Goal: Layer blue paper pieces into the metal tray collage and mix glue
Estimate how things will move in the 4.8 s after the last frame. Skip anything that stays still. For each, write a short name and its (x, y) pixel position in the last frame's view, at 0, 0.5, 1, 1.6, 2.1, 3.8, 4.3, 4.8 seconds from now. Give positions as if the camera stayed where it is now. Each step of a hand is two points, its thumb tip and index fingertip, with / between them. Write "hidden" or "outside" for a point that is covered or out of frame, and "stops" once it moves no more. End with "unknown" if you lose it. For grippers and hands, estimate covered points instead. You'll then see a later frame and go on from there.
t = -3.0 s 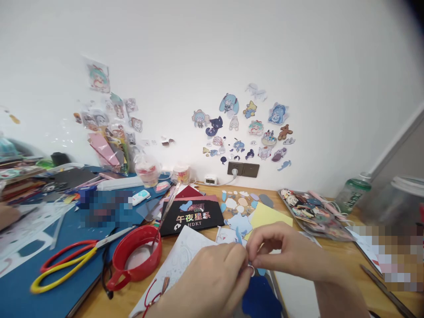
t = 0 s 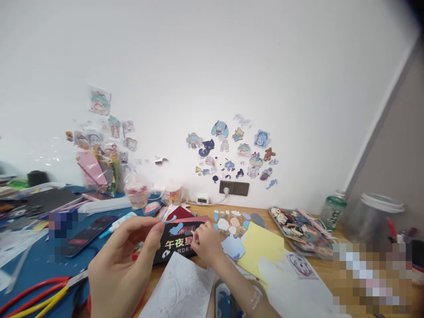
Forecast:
black booklet with Chinese lettering: (178, 242) (188, 241) (176, 240) (170, 240) (173, 239) (166, 233) stops
white line-art sheet: (182, 289) (182, 289) (182, 289) (182, 289) (182, 289) outside outside outside
left hand: (160, 228)/(157, 225) (172, 225)/(168, 221) (144, 216)/(141, 211) (136, 212)/(133, 211) (134, 210)/(133, 209) (140, 218)/(140, 214) (162, 222)/(159, 219) (162, 222)/(158, 224)
right hand: (196, 236)/(197, 239) (210, 236)/(208, 244) (192, 234)/(188, 231) (191, 234)/(190, 234) (193, 227)/(195, 225) (183, 287)/(186, 283) (213, 272)/(208, 277) (226, 267)/(222, 266)

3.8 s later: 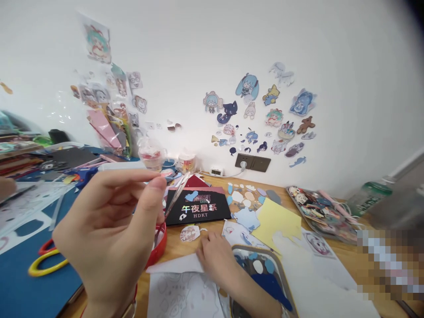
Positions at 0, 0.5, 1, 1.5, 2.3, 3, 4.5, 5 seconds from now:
black booklet with Chinese lettering: (197, 208) (197, 208) (197, 208) (200, 206) (199, 199) (209, 204) stops
white line-art sheet: (182, 290) outside stops
left hand: (161, 184)/(161, 179) (186, 191)/(183, 187) (186, 191)/(181, 193) (183, 188)/(175, 187) (183, 188)/(178, 186) (206, 193)/(205, 195) (239, 208)/(240, 207) (242, 212)/(242, 210)
right hand: (201, 247)/(203, 244) (232, 241)/(225, 243) (244, 238)/(239, 236) (214, 220)/(212, 205) (209, 215)/(211, 214) (202, 230)/(206, 231) (232, 222)/(233, 232) (233, 237)/(235, 239)

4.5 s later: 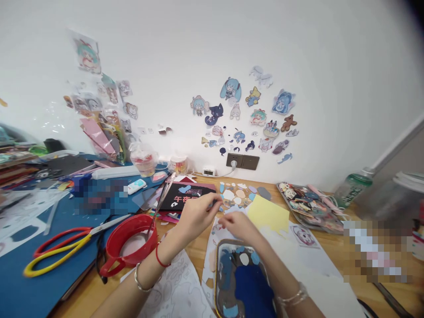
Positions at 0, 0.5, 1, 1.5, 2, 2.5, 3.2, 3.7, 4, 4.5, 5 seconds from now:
light blue paper cutout: (219, 202) (221, 206) (223, 211) (226, 215) (227, 215) hidden hidden (222, 225) (221, 228) hidden hidden
small curved white paper piece: hidden hidden hidden (238, 226) (235, 215) (243, 212) (245, 231) (244, 232) (243, 237) (276, 242) (239, 300)
left hand: (220, 203)/(222, 202) (221, 206)/(223, 205) (229, 218)/(231, 219) (236, 220)/(236, 220) (234, 216)/(233, 218) (220, 206)/(221, 209) (239, 231)/(242, 229) (241, 230)/(238, 232) (240, 234)/(235, 239) (219, 220)/(217, 224) (196, 236)/(196, 234)
right hand: (218, 218)/(220, 227) (220, 233)/(223, 234) (243, 257)/(238, 263) (236, 219)/(231, 223) (239, 214)/(238, 219) (248, 210)/(245, 216) (247, 226)/(245, 231) (247, 226)/(245, 229) (249, 232)/(247, 237) (267, 235)/(267, 241) (241, 289)/(239, 291)

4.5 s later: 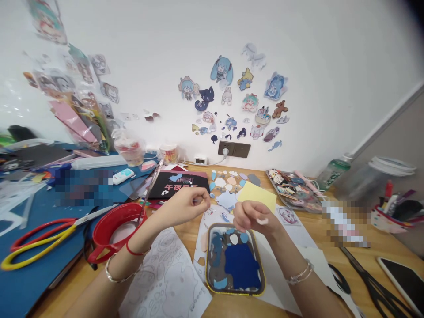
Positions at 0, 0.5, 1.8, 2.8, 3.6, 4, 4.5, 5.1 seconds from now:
light blue paper cutout: hidden hidden hidden hidden (224, 192) (241, 188) (234, 208) (225, 229)
small curved white paper piece: (262, 221) (227, 272) (219, 265) stops
left hand: (209, 204)/(207, 208) (188, 220)/(188, 219) (201, 209)/(192, 216) (201, 207)/(210, 205) (217, 195)/(219, 195) (230, 203)/(240, 196) (232, 225)/(237, 225) (223, 236)/(223, 240)
right hand: (254, 215)/(254, 220) (229, 264)/(228, 265) (226, 239)/(225, 243) (221, 213)/(219, 215) (229, 194)/(232, 193) (239, 192)/(234, 198) (238, 218)/(232, 221) (225, 243)/(224, 237)

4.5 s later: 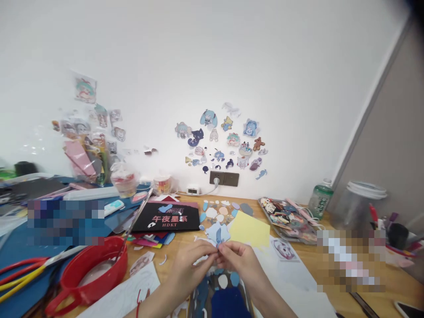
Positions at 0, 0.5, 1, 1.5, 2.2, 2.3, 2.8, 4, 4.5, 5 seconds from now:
light blue paper cutout: (219, 237) (211, 265) (219, 271) (206, 276) (203, 280) stops
thin blue paper strip: hidden hidden hidden hidden hidden hidden hidden (202, 265) (204, 267) (217, 276)
left hand: (215, 257)/(220, 256) (206, 271)/(207, 279) (185, 236)/(184, 244) (174, 232)/(175, 236) (177, 237)/(182, 238) (177, 238)/(182, 238) (174, 234)/(176, 230) (199, 270)/(203, 271) (197, 259)/(197, 264) (184, 252)/(184, 257)
right hand: (219, 246)/(215, 252) (209, 281)/(208, 275) (228, 275)/(220, 273) (224, 278)/(208, 279) (179, 212)/(182, 209) (177, 210)/(180, 207) (178, 212)/(180, 215) (203, 270)/(201, 267) (210, 268)/(207, 274) (222, 269)/(218, 278)

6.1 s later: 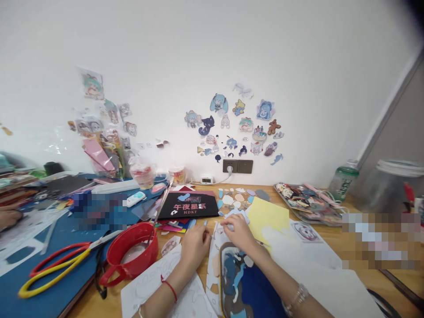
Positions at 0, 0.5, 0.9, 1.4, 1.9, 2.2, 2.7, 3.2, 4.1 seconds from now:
tiny pale paper piece: hidden hidden hidden hidden (205, 233) (213, 228) (212, 228) (214, 227) (217, 229)
left hand: (205, 234)/(209, 235) (201, 229)/(205, 232) (199, 225)/(203, 225) (191, 223)/(193, 218) (197, 221)/(200, 219) (211, 229)/(216, 227) (211, 230)/(213, 230) (211, 230)/(213, 230) (215, 236)/(217, 237)
right hand: (226, 225)/(221, 225) (198, 209)/(199, 209) (201, 215)/(202, 218) (205, 242)/(204, 244) (209, 233)/(207, 240) (214, 226)/(212, 234) (214, 230)/(211, 233) (212, 229)/(212, 233) (219, 235)/(223, 241)

